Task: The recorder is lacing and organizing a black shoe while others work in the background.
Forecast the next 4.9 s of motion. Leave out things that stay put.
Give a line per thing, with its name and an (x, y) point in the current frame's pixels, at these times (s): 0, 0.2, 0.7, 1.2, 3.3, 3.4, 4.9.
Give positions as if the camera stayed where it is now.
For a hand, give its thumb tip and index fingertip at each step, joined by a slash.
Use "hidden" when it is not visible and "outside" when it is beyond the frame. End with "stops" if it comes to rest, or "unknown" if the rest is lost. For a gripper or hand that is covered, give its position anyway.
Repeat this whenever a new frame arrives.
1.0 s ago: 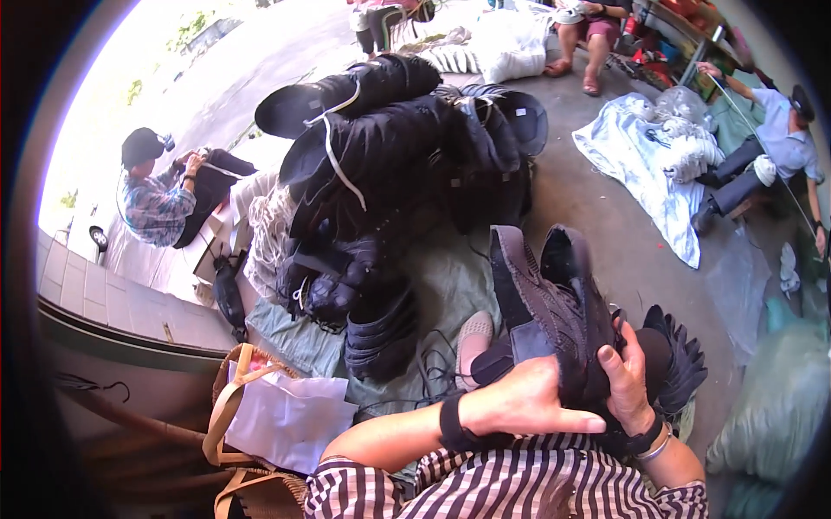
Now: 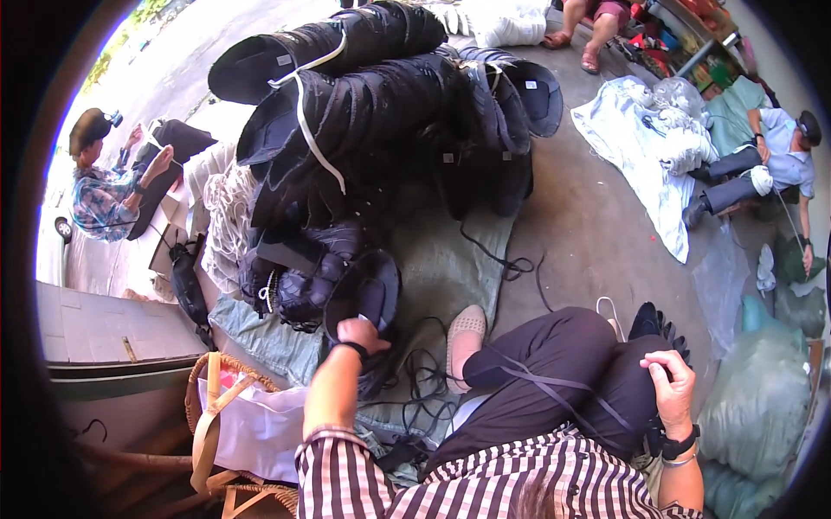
dark grey-black shoe upper pair: (645, 324) (645, 324) (645, 324) (645, 324) (597, 325) (594, 326) (680, 436)
left hand: (390, 347)/(367, 339) (392, 333)/(366, 310) (382, 310)/(358, 281) (571, 372)/(576, 303) unknown
right hand: (649, 368)/(646, 361) (654, 374)/(649, 369) (645, 418)/(638, 418) (645, 430)/(639, 432) (597, 331)/(604, 314) (583, 335)/(587, 316) (670, 447)/(669, 444)

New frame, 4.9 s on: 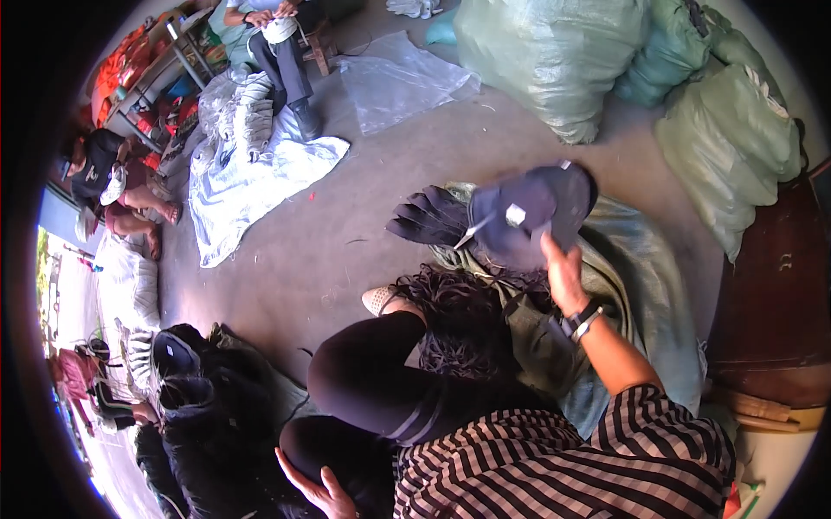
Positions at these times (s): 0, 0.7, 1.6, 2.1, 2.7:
dark grey-black shoe upper pair: (532, 214) (351, 242) (328, 452) (322, 470) (341, 454)
left hand: (324, 469)/(278, 453) (290, 467)/(266, 441) (304, 452)/(281, 430) (285, 454)/(260, 426) (343, 434)/(282, 420)
right hand: (544, 234)/(544, 225) (375, 283)/(363, 262) (301, 414)/(273, 395) (298, 433)/(270, 408) (340, 406)/(314, 391)

